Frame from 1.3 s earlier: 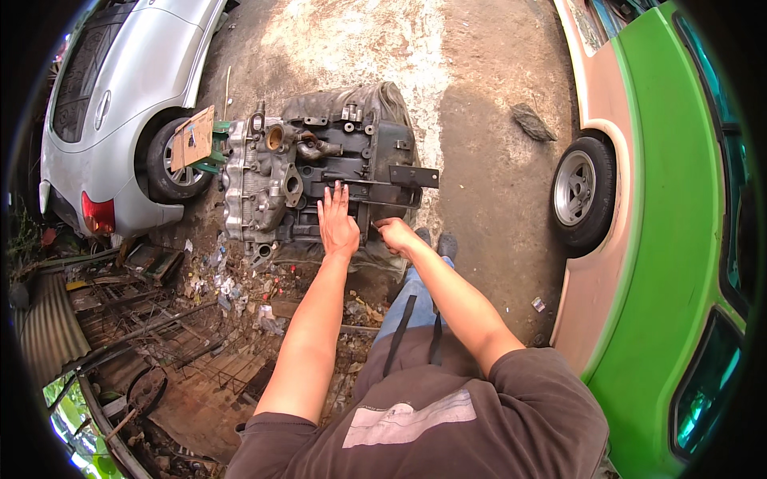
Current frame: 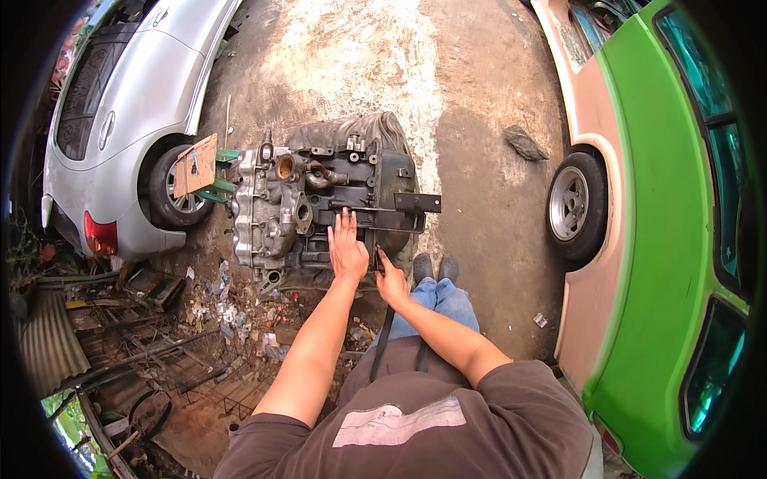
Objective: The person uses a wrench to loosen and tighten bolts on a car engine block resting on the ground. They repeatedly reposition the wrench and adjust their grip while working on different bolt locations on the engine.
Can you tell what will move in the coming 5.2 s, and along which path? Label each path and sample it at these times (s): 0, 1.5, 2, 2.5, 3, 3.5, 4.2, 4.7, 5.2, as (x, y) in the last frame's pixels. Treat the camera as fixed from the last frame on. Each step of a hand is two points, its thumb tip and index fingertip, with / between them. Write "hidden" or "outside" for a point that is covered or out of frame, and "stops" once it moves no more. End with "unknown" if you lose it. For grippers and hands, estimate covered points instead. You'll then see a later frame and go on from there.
small metal wrench: (379, 256) (378, 257) (379, 247) (381, 249) (379, 256) (378, 257) (378, 260) (384, 245) (399, 243)
right hand: (378, 272)/(380, 246) (377, 268)/(379, 248) (378, 248)/(382, 252) (379, 255)/(382, 242) (376, 264)/(379, 245) (376, 265)/(377, 248) (376, 270)/(377, 248) (385, 243)/(381, 242) (397, 247)/(400, 244)

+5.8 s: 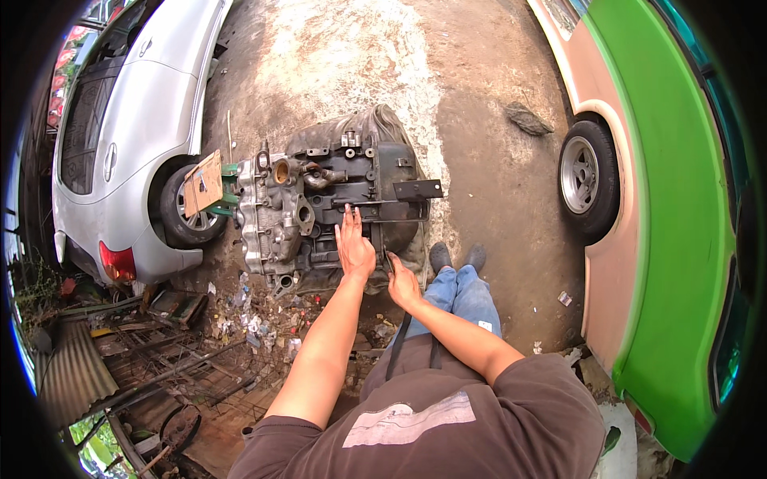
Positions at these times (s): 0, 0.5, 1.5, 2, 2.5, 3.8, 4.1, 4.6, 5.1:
right hand: (392, 273)/(391, 252) (390, 274)/(386, 251) (389, 269)/(385, 245) (390, 254)/(391, 263) (393, 252)/(393, 263) (391, 265)/(390, 245) stops

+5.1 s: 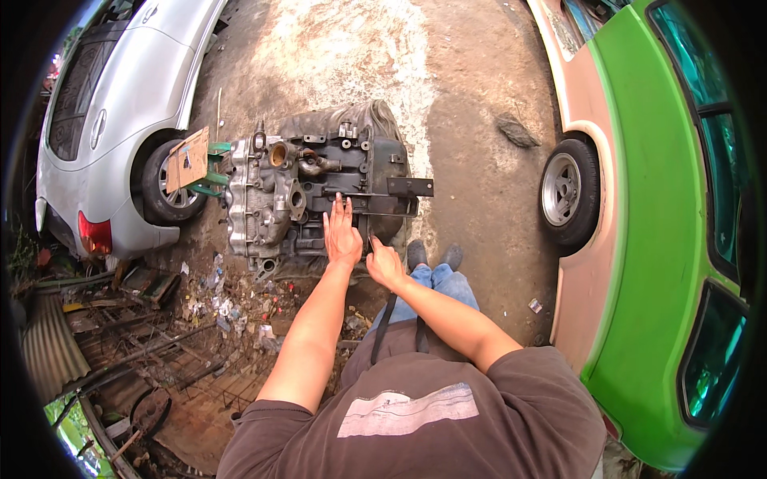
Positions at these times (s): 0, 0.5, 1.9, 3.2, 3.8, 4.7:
small metal wrench: (370, 244) (374, 226) (374, 230) (430, 221) (465, 161) (447, 139)
right hand: (373, 256)/(374, 236) (376, 236)/(380, 245) (376, 238)/(377, 235) (430, 230)/(433, 219) (471, 170)/(468, 165) (450, 142)/(446, 141)

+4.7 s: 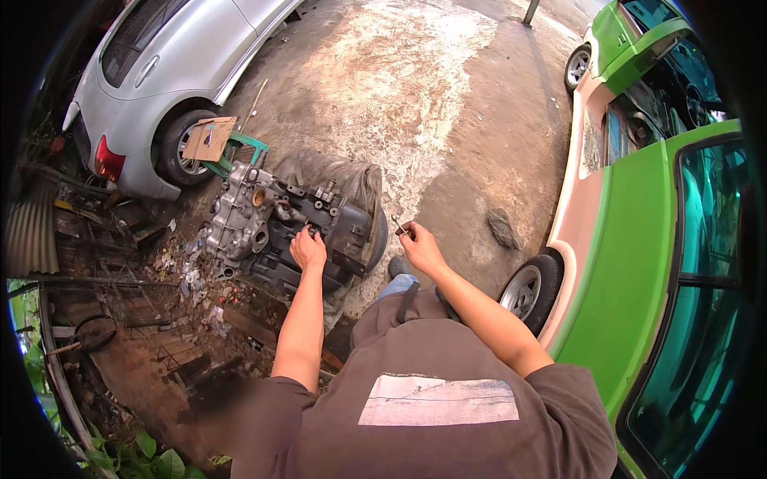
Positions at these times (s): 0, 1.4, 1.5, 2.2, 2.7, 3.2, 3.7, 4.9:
small metal wrench: (401, 229) (367, 169) (368, 170) (325, 192) (330, 212) (326, 216) (322, 212) (321, 207)
left hand: (317, 232)/(310, 226) (347, 241)/(346, 240) (347, 242)/(345, 241) (351, 242)/(350, 242) (346, 237)/(348, 242) (340, 235)/(342, 235) (333, 233)/(338, 232) (332, 225)/(335, 225)
right hand: (402, 234)/(402, 230) (374, 175)/(377, 176) (374, 175)/(377, 177) (330, 189)/(329, 189) (332, 205)/(330, 205) (328, 210)/(324, 211) (325, 206)/(321, 206) (324, 203)/(320, 203)

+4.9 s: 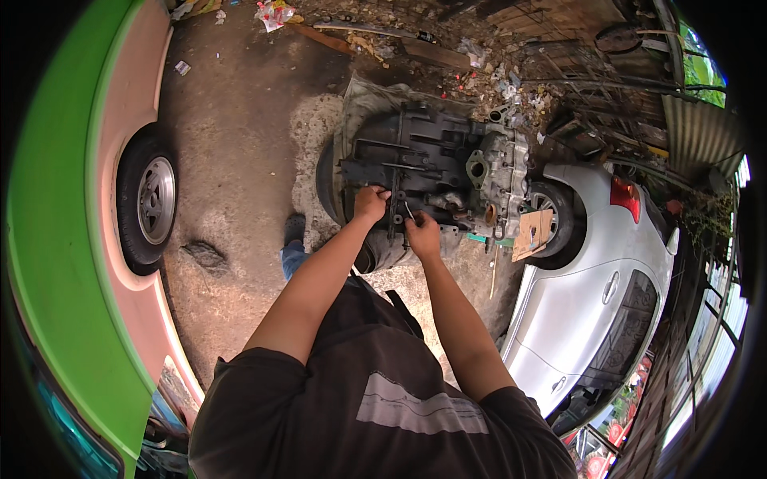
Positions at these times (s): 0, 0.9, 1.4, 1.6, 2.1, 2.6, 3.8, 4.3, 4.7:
right hand: (408, 219)/(411, 216) (414, 214)/(419, 214) (405, 213)/(411, 209) (401, 211)/(410, 206) (400, 213)/(408, 209) (396, 214)/(405, 210) stops

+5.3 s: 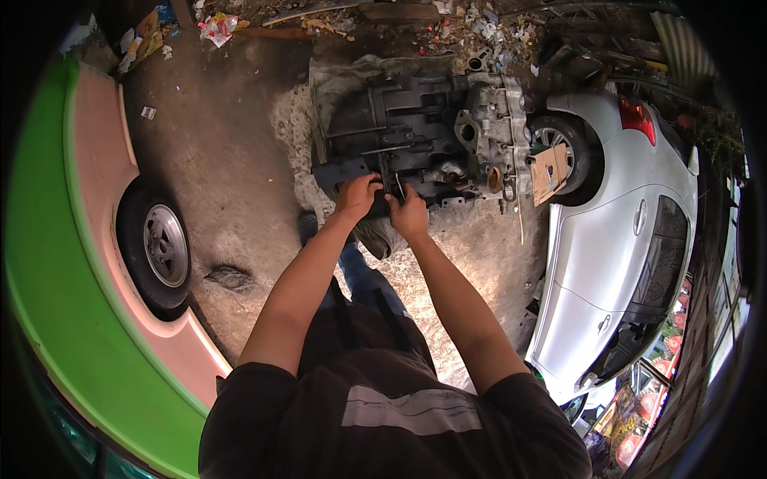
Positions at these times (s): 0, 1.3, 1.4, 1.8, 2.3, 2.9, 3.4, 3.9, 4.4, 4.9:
small metal wrench: (399, 188) (398, 188) (398, 188) (398, 188) (399, 188) (395, 186) (497, 171) (496, 144) (495, 151) (488, 147)
left hand: (380, 185)/(379, 178) (373, 177)/(374, 172) (372, 176)/(375, 171) (368, 173)/(371, 170) (371, 164)/(373, 159) (369, 164)/(370, 158) (288, 169)/(289, 163) (293, 132)/(298, 130) (278, 141)/(288, 144) (276, 138)/(288, 142)
right hand: (389, 195)/(400, 189) (389, 196)/(400, 191) (388, 196)/(399, 191) (387, 197)/(400, 192) (388, 197)/(400, 190) (386, 196)/(400, 188) (485, 173)/(485, 174) (494, 147)/(496, 148) (489, 149)/(492, 148) (482, 145)/(485, 144)

